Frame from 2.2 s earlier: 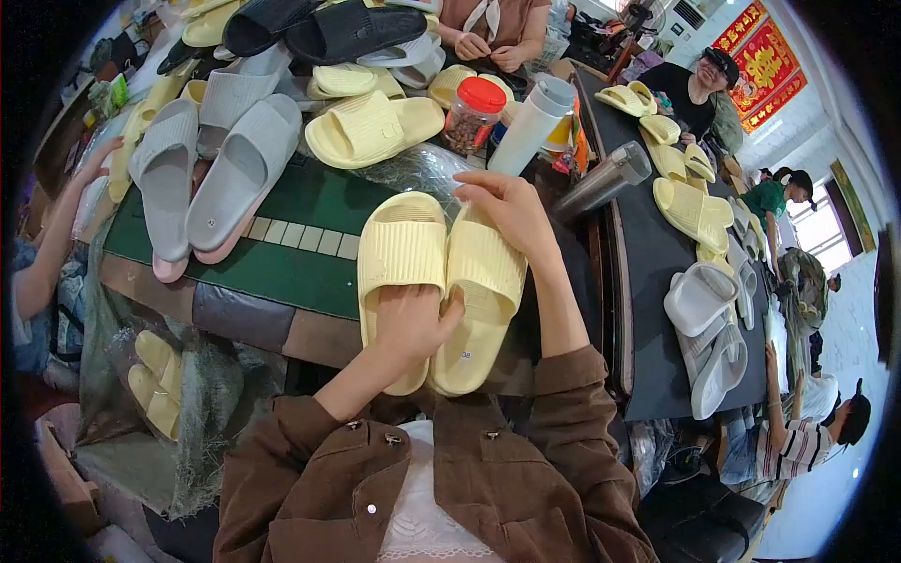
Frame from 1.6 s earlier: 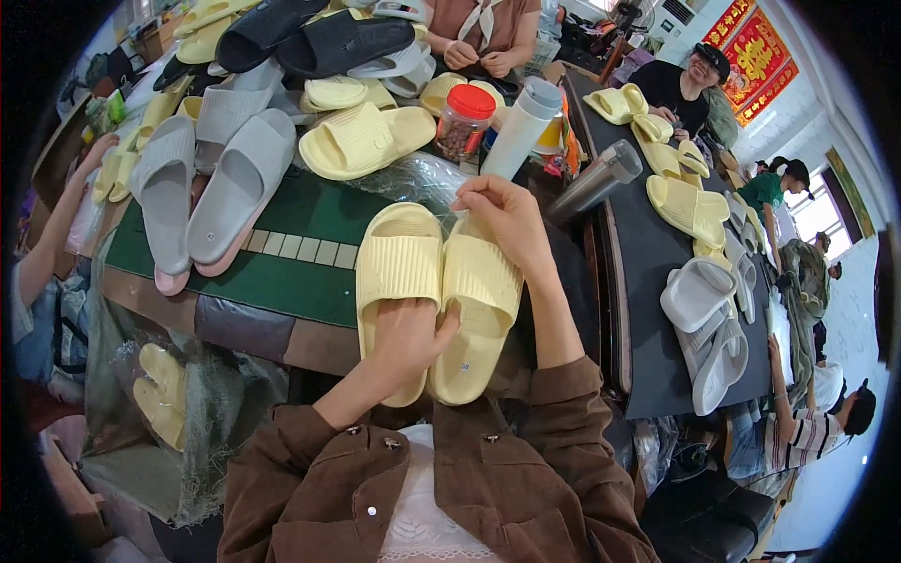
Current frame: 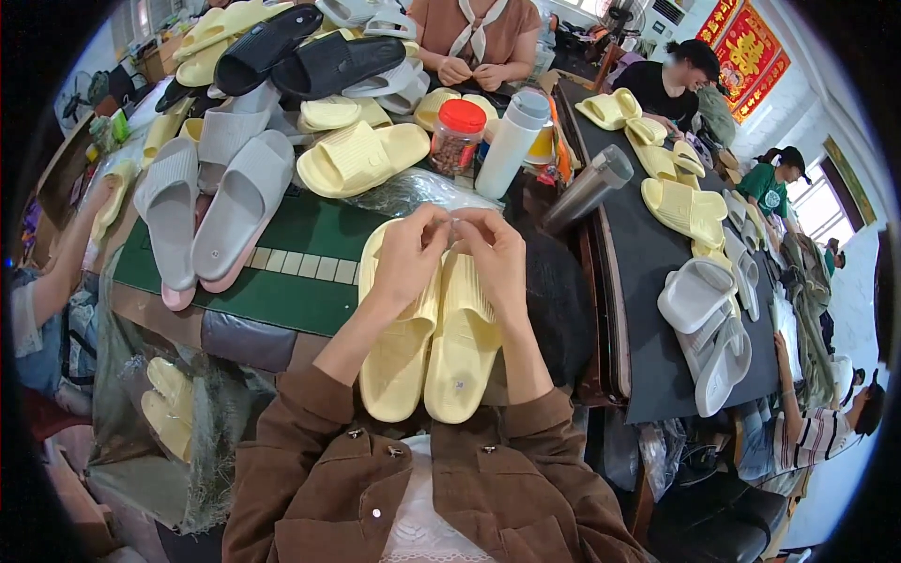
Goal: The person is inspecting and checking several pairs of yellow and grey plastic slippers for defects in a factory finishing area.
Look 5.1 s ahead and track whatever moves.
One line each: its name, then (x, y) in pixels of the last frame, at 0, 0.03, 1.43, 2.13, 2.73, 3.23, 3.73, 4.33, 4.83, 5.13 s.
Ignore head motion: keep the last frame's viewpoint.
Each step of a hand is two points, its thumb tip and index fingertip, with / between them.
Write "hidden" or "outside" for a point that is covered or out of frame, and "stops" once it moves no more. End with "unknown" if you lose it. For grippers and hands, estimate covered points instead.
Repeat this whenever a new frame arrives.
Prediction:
left hand: (447, 228)/(446, 224) (446, 228)/(446, 224) (447, 231)/(445, 228) (441, 223)/(439, 218) (443, 224)/(442, 221) (439, 222)/(439, 220) (439, 220)/(436, 209) (447, 232)/(445, 227) stops

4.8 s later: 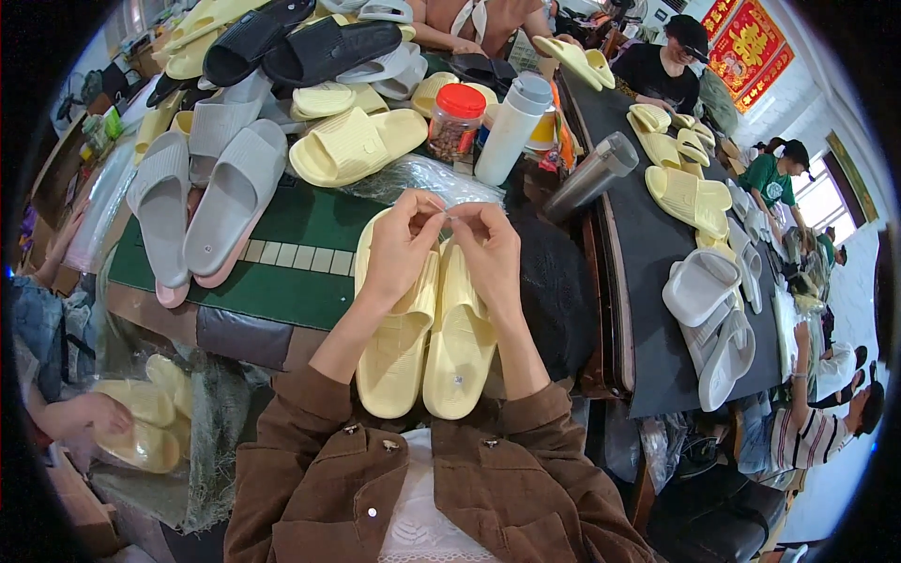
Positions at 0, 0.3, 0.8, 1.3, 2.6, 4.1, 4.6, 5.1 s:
left hand: (444, 219)/(440, 207) (446, 219)/(442, 209) (441, 219)/(441, 215) (439, 216)/(442, 215) (440, 217)/(442, 214) (439, 215)/(441, 217) (433, 213)/(435, 216) (428, 220)/(431, 224)

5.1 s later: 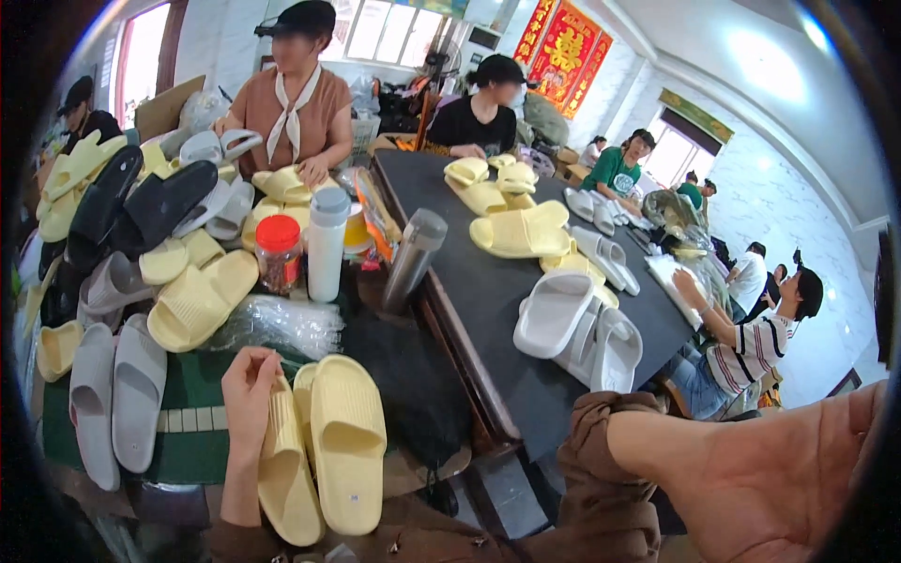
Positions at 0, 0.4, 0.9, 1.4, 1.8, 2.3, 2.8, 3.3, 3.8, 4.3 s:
right hand: (814, 394)/(867, 341) (831, 358)/(879, 314) (806, 372)/(854, 330) (806, 370)/(856, 331) (728, 402)/(785, 346) (679, 421)/(739, 355) (576, 406)/(633, 323) (532, 398)/(582, 314) (488, 383)/(528, 300) (455, 348)/(496, 267)

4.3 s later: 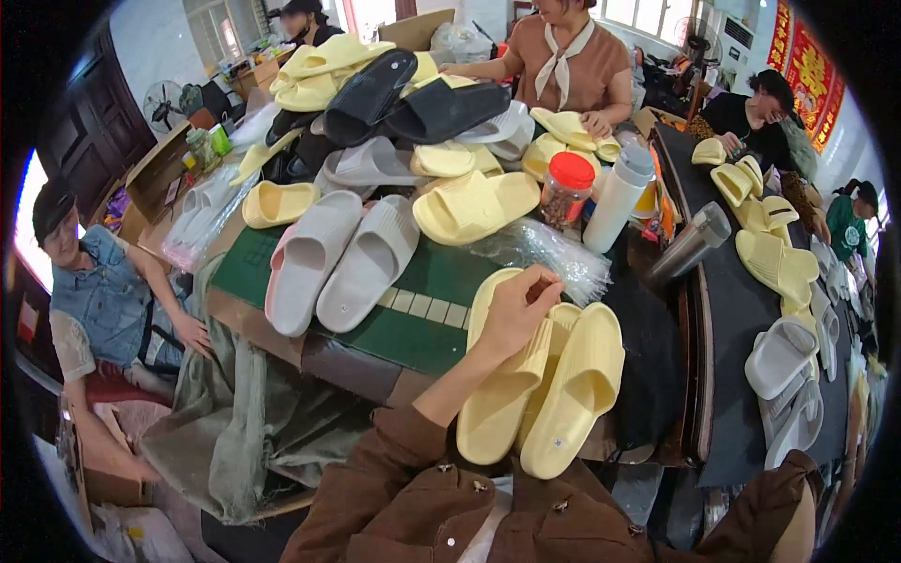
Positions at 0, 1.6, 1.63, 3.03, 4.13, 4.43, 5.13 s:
left hand: (559, 290)/(559, 288) (558, 291)/(559, 291) (558, 292)/(560, 292) (551, 283)/(553, 283) (535, 276)/(537, 276) (546, 281)/(549, 280) (553, 281)/(554, 280)
right hand: (785, 353)/(833, 304) (802, 326)/(847, 279) (803, 324)/(847, 279) (606, 308)/(600, 288) (563, 291)/(566, 290) (569, 295)/(570, 293) (571, 295)/(574, 295)

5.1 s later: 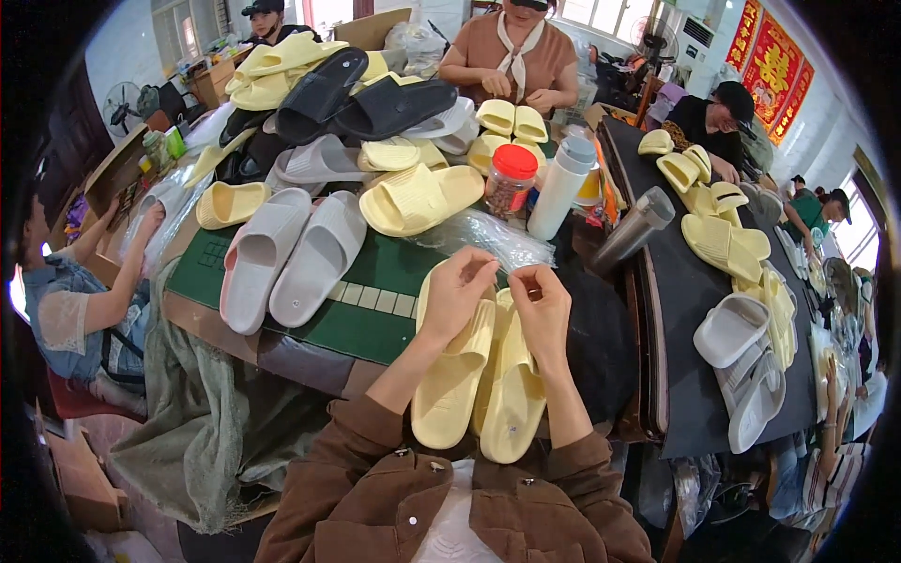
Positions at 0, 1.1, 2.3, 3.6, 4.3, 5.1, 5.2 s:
left hand: (495, 266)/(495, 265) (475, 260)/(476, 264) (486, 267)/(486, 269) stops

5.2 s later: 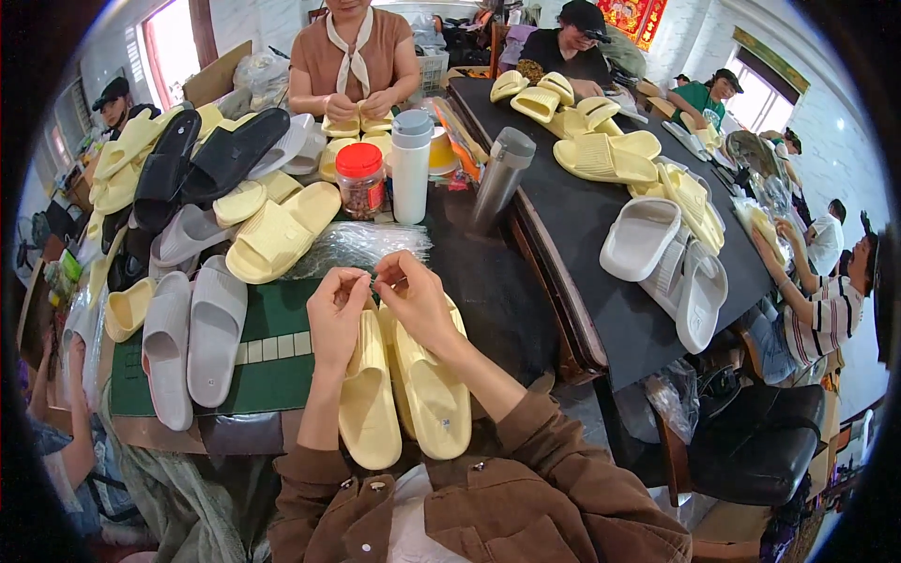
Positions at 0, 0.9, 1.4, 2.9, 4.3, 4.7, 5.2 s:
right hand: (378, 283)/(381, 271) (368, 284)/(363, 273) (370, 285)/(369, 275) (375, 281)/(373, 272) (506, 297)/(502, 277) (506, 300)/(505, 285) (403, 306)/(398, 290)

